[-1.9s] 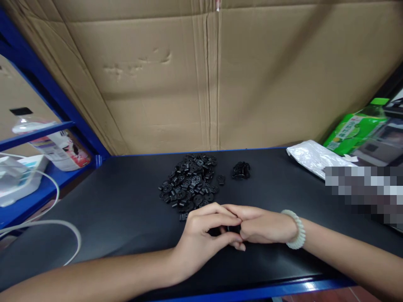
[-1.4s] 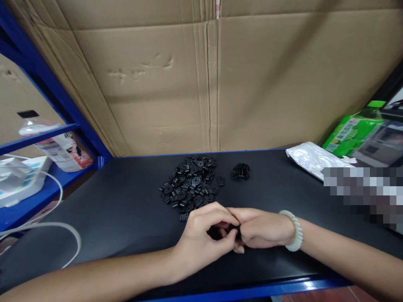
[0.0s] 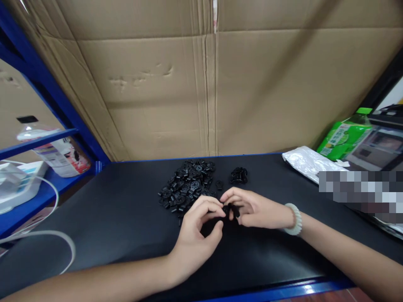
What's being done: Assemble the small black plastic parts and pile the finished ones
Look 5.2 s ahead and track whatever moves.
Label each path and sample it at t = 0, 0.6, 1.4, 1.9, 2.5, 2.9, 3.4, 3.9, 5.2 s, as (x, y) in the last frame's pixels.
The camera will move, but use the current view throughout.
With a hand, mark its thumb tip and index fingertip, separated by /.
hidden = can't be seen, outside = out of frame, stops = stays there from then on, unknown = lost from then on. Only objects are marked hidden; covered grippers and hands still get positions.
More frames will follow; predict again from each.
small black plastic part: (219, 185) (219, 185) (228, 195) (222, 202) (227, 219) (229, 230) (232, 234) (230, 226) (237, 177)
left hand: (220, 221)/(225, 218) (229, 243)/(240, 229) (229, 246)/(242, 244) (227, 223)/(225, 216) (231, 227)/(230, 216) (237, 236)/(240, 225) (235, 241)/(240, 232) (223, 221)/(230, 216) (241, 246)/(242, 262)
right hand: (241, 221)/(223, 202) (240, 189)/(224, 174) (228, 202)/(227, 197) (228, 207)/(230, 198) (229, 221)/(221, 208) (235, 239)/(217, 222) (241, 241)/(225, 235) (239, 240)/(219, 222) (240, 180)/(235, 167)

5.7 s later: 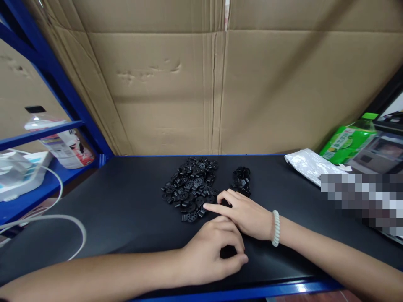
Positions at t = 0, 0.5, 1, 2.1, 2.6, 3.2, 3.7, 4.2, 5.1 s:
small black plastic part: hidden (220, 202) (216, 198) (234, 223) (234, 226) (235, 229) (235, 230) (238, 232) hidden
left hand: (246, 258)/(246, 265) (246, 261)/(244, 265) (245, 254)/(248, 256) (238, 232)/(240, 219) (238, 234)/(243, 224) (241, 236)/(246, 228) (240, 236)/(247, 228) (235, 233)/(242, 227) (234, 247)/(247, 243)
right hand: (223, 217)/(206, 206) (220, 211)/(223, 203) (222, 195)/(217, 194) (239, 232)/(227, 217) (242, 237)/(227, 222) (243, 240)/(227, 226) (245, 241)/(228, 227) (244, 241)/(225, 227) (243, 187)/(231, 176)

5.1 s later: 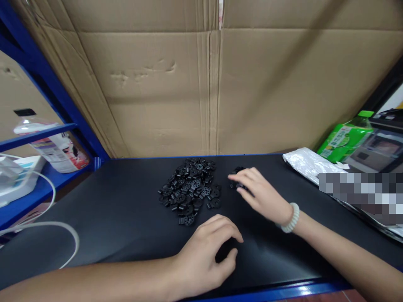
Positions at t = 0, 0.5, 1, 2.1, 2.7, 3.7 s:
small black plastic part: (214, 204) (230, 208) (222, 206) (229, 224) (230, 232) (241, 174)
left hand: (232, 252)/(245, 247) (234, 251)/(246, 253) (220, 216)/(222, 205) (235, 233)/(240, 219) (237, 240)/(243, 229) (225, 234)/(235, 221)
right hand: (240, 188)/(228, 178) (229, 211)/(226, 208) (226, 211)/(222, 202) (236, 236)/(215, 216) (239, 238)/(223, 231) (244, 179)/(238, 168)

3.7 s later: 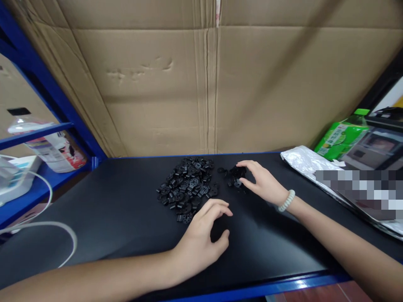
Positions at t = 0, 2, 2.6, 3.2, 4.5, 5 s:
small black plastic part: hidden (223, 213) (227, 221) (229, 221) hidden hidden
left hand: (224, 231)/(234, 218) (229, 222)/(229, 213) (234, 228)/(239, 220) (222, 218)/(230, 214) (223, 222)/(235, 217) (226, 219)/(235, 212)

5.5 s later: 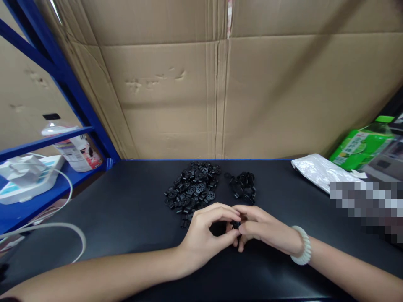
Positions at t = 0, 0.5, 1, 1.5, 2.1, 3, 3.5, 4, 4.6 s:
small black plastic part: (236, 225) (240, 231) (239, 236) (239, 229) (249, 182) hidden hidden hidden hidden
small black plastic part: hidden hidden hidden hidden hidden hidden (228, 225) (235, 223) (237, 236)
left hand: (234, 231)/(242, 223) (241, 239)/(247, 228) (244, 242)/(251, 233) (229, 223)/(238, 218) (238, 255)/(239, 218) (229, 230)/(232, 230) (230, 230)/(235, 226) (236, 232)/(241, 218) (239, 243)/(248, 235)
right hand: (236, 233)/(229, 226) (247, 244)/(230, 232) (247, 245)/(231, 235) (246, 241)/(222, 220) (252, 189)/(246, 174) (249, 197)/(241, 194) (248, 199)/(243, 198) (235, 231)/(226, 222) (243, 246)/(228, 236)

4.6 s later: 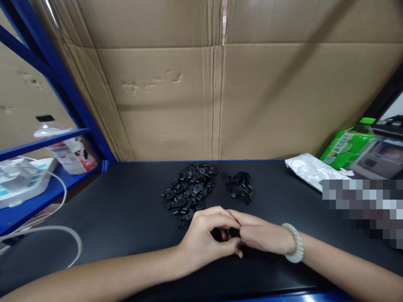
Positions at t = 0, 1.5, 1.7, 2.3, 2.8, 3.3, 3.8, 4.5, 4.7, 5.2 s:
small black plastic part: (234, 232) (241, 183) (242, 186) hidden hidden hidden hidden hidden hidden hidden
small black plastic part: hidden (217, 212) (219, 214) (231, 223) (235, 237) (237, 235) (247, 184) hidden hidden hidden
left hand: (236, 239)/(244, 231) (219, 227)/(226, 218) (226, 231)/(230, 228) (239, 236)/(237, 221) (243, 248)/(242, 238) (229, 241)/(233, 238) (219, 221)/(227, 219) (230, 223)/(229, 221) (232, 221)/(232, 214) (234, 223)/(236, 216)
right hand: (240, 241)/(226, 233) (246, 190)/(239, 184) (247, 191)/(239, 186) (237, 217)/(227, 214) (240, 246)/(227, 238) (242, 243)/(230, 234) (252, 194)/(242, 181) (261, 169)/(253, 167) (264, 168)/(256, 165) (254, 180)/(247, 179)

